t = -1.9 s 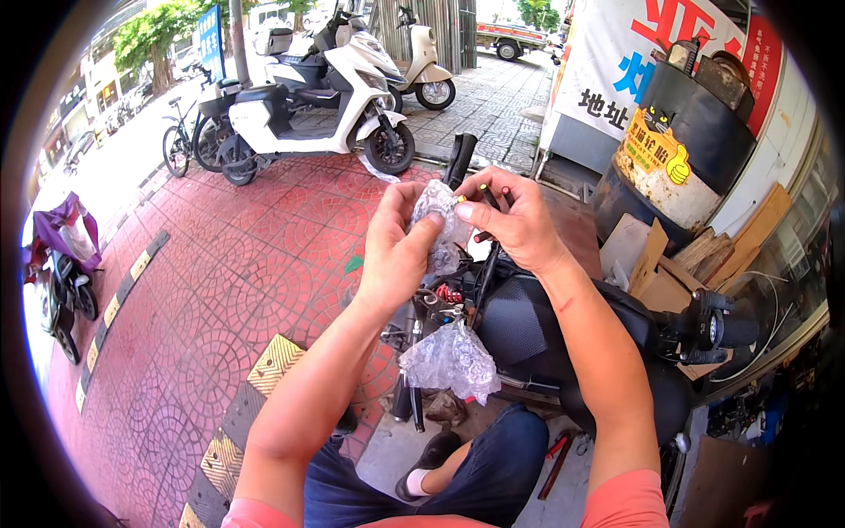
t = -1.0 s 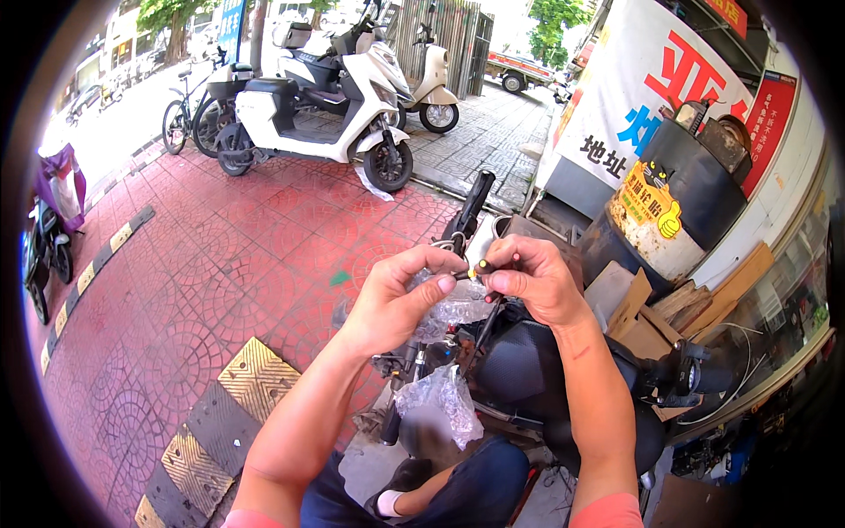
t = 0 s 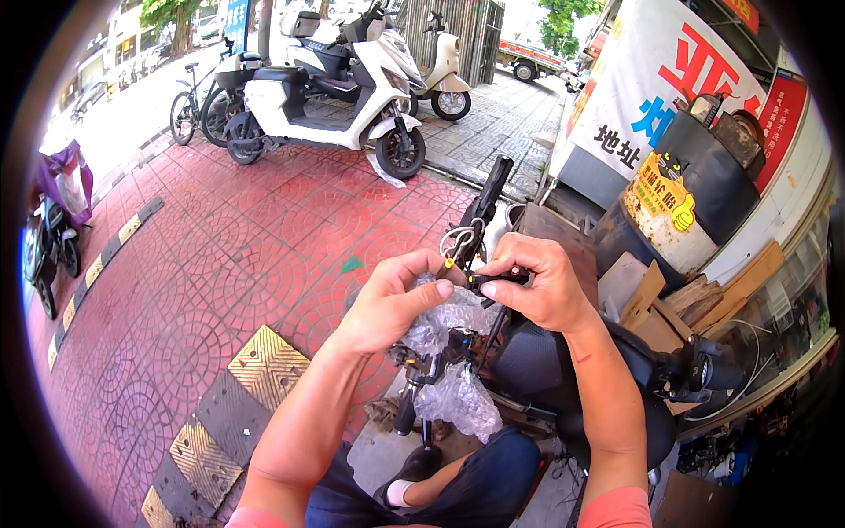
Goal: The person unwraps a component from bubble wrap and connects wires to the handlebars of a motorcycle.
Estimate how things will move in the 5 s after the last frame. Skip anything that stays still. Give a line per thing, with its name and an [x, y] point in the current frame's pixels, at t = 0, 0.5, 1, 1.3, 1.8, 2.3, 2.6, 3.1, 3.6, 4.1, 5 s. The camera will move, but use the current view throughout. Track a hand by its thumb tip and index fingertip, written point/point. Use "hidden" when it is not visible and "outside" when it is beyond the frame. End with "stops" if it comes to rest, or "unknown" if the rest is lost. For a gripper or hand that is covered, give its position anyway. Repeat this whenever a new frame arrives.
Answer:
small bubble-wrapped switch with cable: [445, 318] [425, 360] [424, 359] [423, 370] [439, 364] [449, 311] [457, 289] [483, 318] [470, 290] [460, 305] [458, 302]
black cable bundle with connectors: [502, 277] [490, 292] [488, 297] [485, 305] [487, 301] [498, 260] [497, 250] [504, 257] [503, 314] [488, 316] [486, 322]
left hand: [450, 280]/[460, 280] [446, 316]/[459, 312] [442, 322]/[448, 314] [443, 331]/[438, 330] [452, 324]/[446, 327] [436, 275]/[458, 267] [450, 314]/[451, 257] [474, 340]/[491, 290] [460, 316]/[468, 250] [445, 317]/[460, 260] [440, 310]/[444, 295]
right hand: [489, 290]/[489, 281] [487, 302]/[482, 289] [485, 311]/[479, 297] [481, 318]/[475, 307] [481, 316]/[476, 305] [503, 269]/[496, 263] [503, 258]/[496, 250] [501, 267]/[493, 258] [483, 318]/[475, 309] [466, 317]/[450, 288] [466, 314]/[450, 283]

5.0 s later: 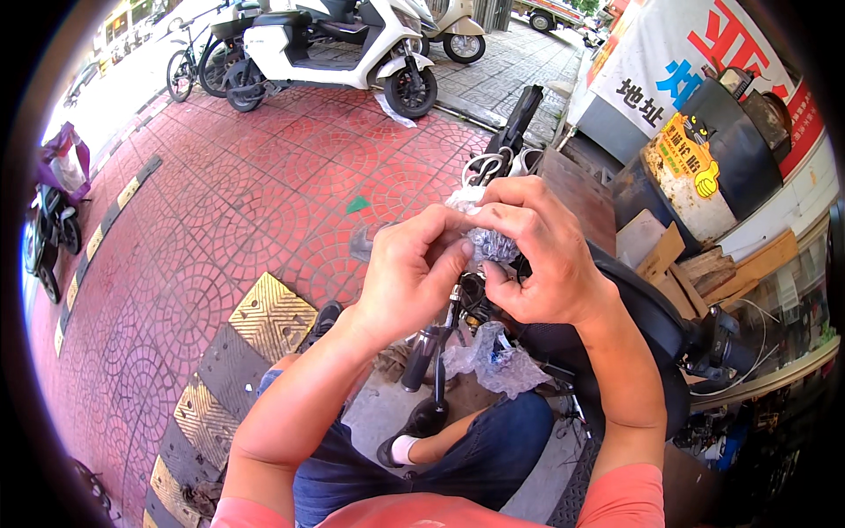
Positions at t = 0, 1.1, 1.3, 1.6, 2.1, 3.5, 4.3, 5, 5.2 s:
small bubble-wrapped switch with cable: [486, 240] [494, 213] [497, 213] [491, 225] [491, 255] [577, 251] [506, 206] stops
bubble-wrapped display unit: [500, 359] [500, 359] [500, 359] [500, 359] [500, 359] [547, 360] [516, 288] stops
black cable bundle with connectors: [522, 267] hidden hidden hidden hidden hidden [602, 213] stops
left hand: [462, 250]/[468, 233] [507, 248]/[489, 208] [521, 267]/[503, 226] [517, 276]/[508, 249] [532, 279]/[507, 247] [536, 371]/[545, 342] [510, 302]/[513, 252] stops
right hand: [495, 256]/[483, 215] [569, 309]/[519, 243] [616, 337]/[506, 253] [575, 377]/[503, 267] [578, 330]/[492, 239] [642, 180]/[556, 222] [531, 258]/[516, 233] [534, 266]/[515, 240] [533, 266]/[517, 241]

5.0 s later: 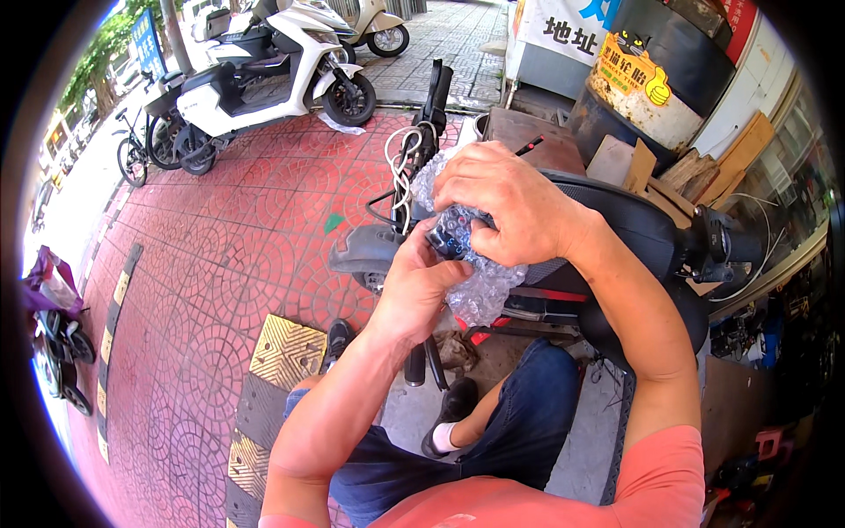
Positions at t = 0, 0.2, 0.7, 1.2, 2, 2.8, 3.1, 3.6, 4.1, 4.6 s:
small bubble-wrapped switch with cable: [436, 178] [434, 178] [434, 167] [471, 158] stops
left hand: [474, 267]/[464, 218] [471, 269]/[463, 217] [441, 269]/[441, 209] [445, 270]/[437, 216] [429, 342]/[415, 321] [429, 341]/[415, 317] [428, 341]/[415, 317] [428, 340]/[414, 314] [428, 341]/[414, 316] [425, 344]/[417, 320]
right hand: [482, 222]/[454, 204] [481, 222]/[456, 204] [469, 242]/[444, 198] [489, 255]/[453, 191] stops

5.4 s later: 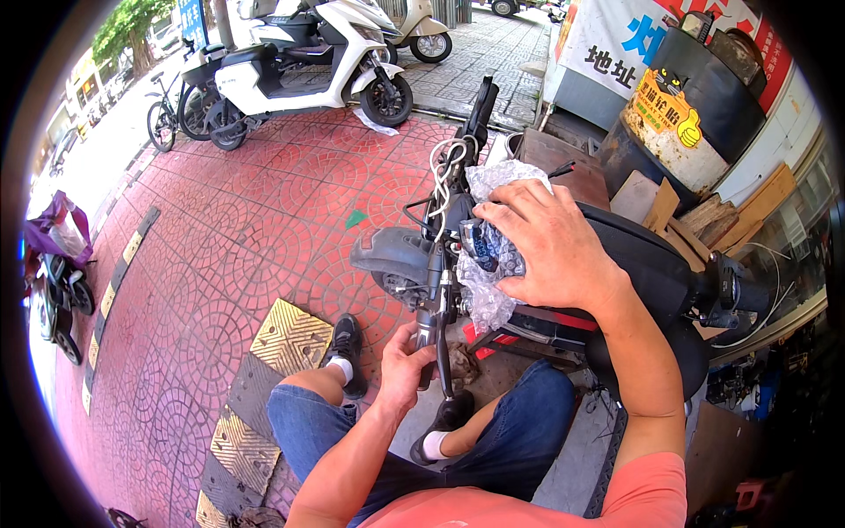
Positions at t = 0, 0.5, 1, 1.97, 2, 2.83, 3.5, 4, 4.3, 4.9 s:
bubble-wrapped display unit: [491, 253] [491, 253] [490, 254] [490, 255] [490, 255] [490, 255] [494, 266] stops

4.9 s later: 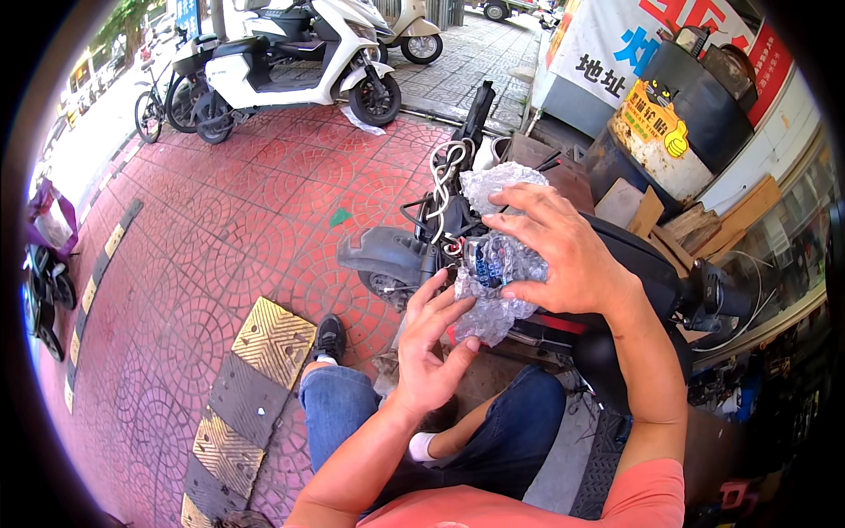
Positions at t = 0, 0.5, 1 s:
bubble-wrapped display unit: [496, 273] [475, 284] [475, 309]
left hand: [476, 343]/[472, 302] [418, 306]/[421, 284] [400, 321]/[399, 303]
right hand: [516, 287]/[494, 223] [507, 295]/[496, 241] [515, 317]/[506, 267]

